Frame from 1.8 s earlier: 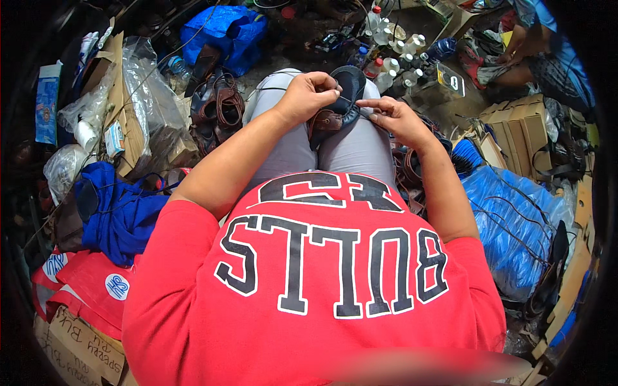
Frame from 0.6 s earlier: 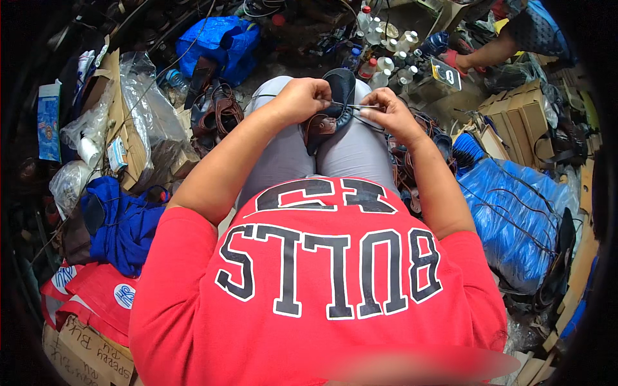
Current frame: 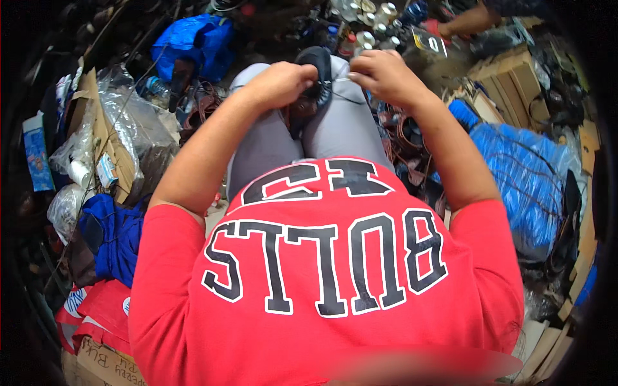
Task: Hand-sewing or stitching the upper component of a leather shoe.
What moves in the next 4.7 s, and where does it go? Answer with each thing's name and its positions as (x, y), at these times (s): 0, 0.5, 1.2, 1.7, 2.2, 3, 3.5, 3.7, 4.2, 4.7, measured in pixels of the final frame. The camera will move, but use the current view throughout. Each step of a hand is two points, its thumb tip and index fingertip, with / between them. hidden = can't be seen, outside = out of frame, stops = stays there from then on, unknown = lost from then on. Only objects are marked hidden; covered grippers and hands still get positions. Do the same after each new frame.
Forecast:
black stitching thread: (350, 99) (354, 105) (355, 92) (348, 94) (355, 88) (349, 90) (337, 94) (333, 90) (349, 75) (349, 81)
left hand: (308, 84)/(310, 80) (199, 76)/(201, 77) (28, 150)/(24, 151) (281, 94)/(286, 76) (180, 94)/(180, 93) (329, 85)/(328, 77) (318, 90)/(332, 83) (322, 74)/(327, 54) (223, 47)/(233, 62) (213, 47)/(221, 59)
right hand: (354, 75)/(354, 71) (406, 70)/(403, 71) (543, 107)/(543, 101) (363, 97)/(360, 91) (428, 97)/(424, 93) (348, 87)/(342, 83) (349, 92)/(339, 90) (339, 88)/(336, 84) (376, 56)/(371, 63) (404, 92)/(393, 88)

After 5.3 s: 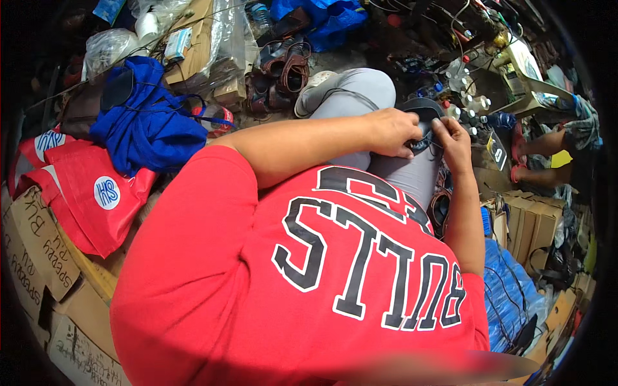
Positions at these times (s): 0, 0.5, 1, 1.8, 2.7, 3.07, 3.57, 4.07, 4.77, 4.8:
black and brown leather shoe upper: (421, 125) (401, 129) (399, 129) (401, 127) (407, 125) (404, 128) stops
black stitching thread: (355, 95) (433, 150) (439, 153) (433, 156) (346, 86) stops
left hand: (409, 157)/(410, 142) (429, 130)/(438, 111) (428, 132)/(428, 124) (425, 131)/(430, 131) (394, 119)/(401, 118) (402, 118)/(414, 122) (401, 120)/(412, 122) (403, 122)/(413, 124) (409, 129)/(414, 127) (410, 130)/(414, 127)
right hand: (432, 125)/(433, 124) (458, 155)/(459, 156) (451, 164)/(450, 162) (431, 151)/(430, 143) (421, 157)/(421, 141) (435, 154)/(426, 139) (438, 154)/(426, 138) (436, 153)/(427, 138) (424, 146)/(424, 135) (424, 145)/(423, 135)

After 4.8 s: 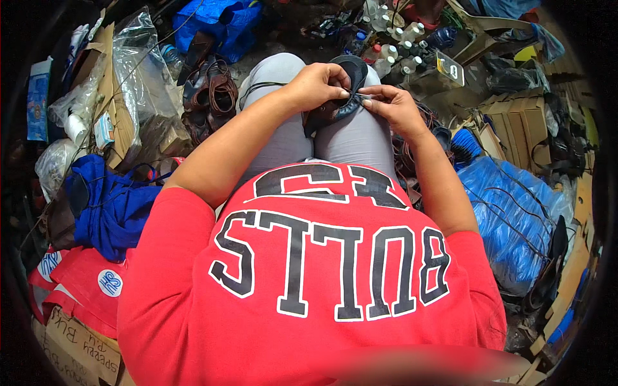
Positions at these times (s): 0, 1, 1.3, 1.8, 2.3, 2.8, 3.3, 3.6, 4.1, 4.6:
black stitching thread: (265, 85) (377, 112) (365, 106) (378, 111) (384, 102) (357, 94) (375, 99) (374, 103) (373, 110) (360, 106)
metal sewing needle: (349, 93) (407, 83) hidden hidden hidden hidden hidden hidden hidden hidden
left hand: (345, 96)/(348, 91) (342, 93)/(342, 89) (334, 92)/(334, 88) (273, 9)/(285, 18) (65, 90)/(62, 87) (301, 90)/(316, 70) (202, 71)/(203, 72) (342, 81)/(353, 59) (353, 93)/(352, 86) (340, 98)/(355, 91)
right hand: (365, 104)/(360, 93) (407, 87)/(409, 86) (374, 102)/(370, 102) (445, 63)/(435, 64) (518, 150)/(518, 145) (372, 107)/(370, 98) (450, 126)/(446, 127) (400, 102)/(395, 91) (370, 102)/(368, 97) (373, 109)/(366, 105)

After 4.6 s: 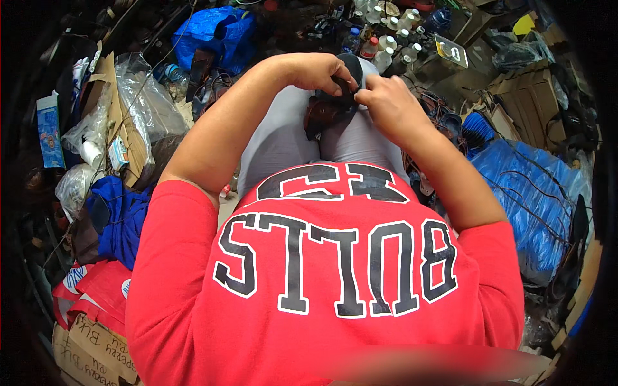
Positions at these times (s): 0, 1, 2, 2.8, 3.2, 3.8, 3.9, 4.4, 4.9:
black stitching thread: (357, 102) (373, 94) (375, 103) (371, 103) (369, 103) (375, 106) (376, 106) (260, 91) (262, 88)
metal sewing needle: hidden (373, 93) hidden (365, 92) (362, 92) (361, 88) stops
left hand: (338, 97)/(352, 88) (264, 33)/(273, 52) (338, 100)/(338, 92) (353, 83)/(357, 77) (344, 84)/(359, 80) (352, 86)/(360, 82) (350, 86)/(360, 81) (316, 96)/(326, 91) (325, 90)/(337, 84)
right hand: (371, 104)/(365, 101) (418, 67)/(415, 84) (354, 76)/(367, 66) (379, 100)/(373, 94) (376, 99)/(371, 93) (366, 98)/(362, 90) (363, 98)/(360, 89) (365, 111)/(355, 95) (383, 96)/(361, 88)

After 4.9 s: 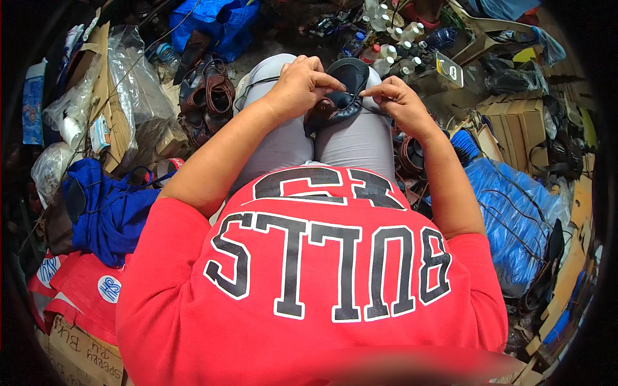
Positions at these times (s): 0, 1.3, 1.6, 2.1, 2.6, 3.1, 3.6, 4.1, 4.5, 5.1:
black stitching thread: (263, 81) (266, 82) (271, 78) (371, 115) (375, 117) (372, 109) (387, 113) (369, 101) (372, 105) (372, 108)
metal sewing needle: (348, 93) (346, 91) (347, 90) (368, 100) (394, 85) hidden hidden hidden hidden hidden
metal sewing needle: (359, 96) (360, 94) (361, 94) (346, 92) hidden hidden hidden hidden hidden hidden
left hand: (327, 91)/(341, 88) (332, 92)/(345, 88) (343, 96)/(348, 90) (336, 92)/(336, 86) (342, 95)/(343, 92) (251, 74)/(252, 73) (270, 63)/(277, 75) (105, 93)/(104, 86) (291, 99)/(296, 91) (320, 82)/(332, 57)
right hand: (384, 106)/(364, 95) (371, 110)/(364, 96) (363, 104)/(360, 94) (374, 107)/(377, 105) (399, 92)/(401, 89) (417, 115)/(416, 116) (432, 109)/(418, 110) (493, 147)/(494, 129) (383, 115)/(385, 108) (401, 108)/(396, 93)

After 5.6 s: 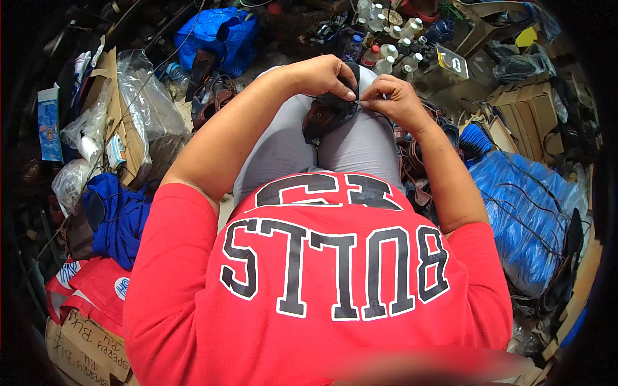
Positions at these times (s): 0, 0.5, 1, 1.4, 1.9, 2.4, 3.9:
black stitching thread: (371, 114) (359, 113) (365, 105) (370, 95) (373, 103) (378, 127) (378, 131)
left hand: (350, 100)/(349, 91) (337, 105)/(350, 100) (303, 108)/(303, 92) (247, 34)/(250, 60) (253, 63)/(255, 67) (342, 130)/(340, 117) (348, 99)/(358, 94)
right hand: (365, 106)/(364, 100) (371, 111)/(362, 111) (373, 104)/(367, 103) (423, 67)/(407, 74) (425, 120)/(427, 99) (355, 92)/(364, 90) (372, 111)/(364, 105)

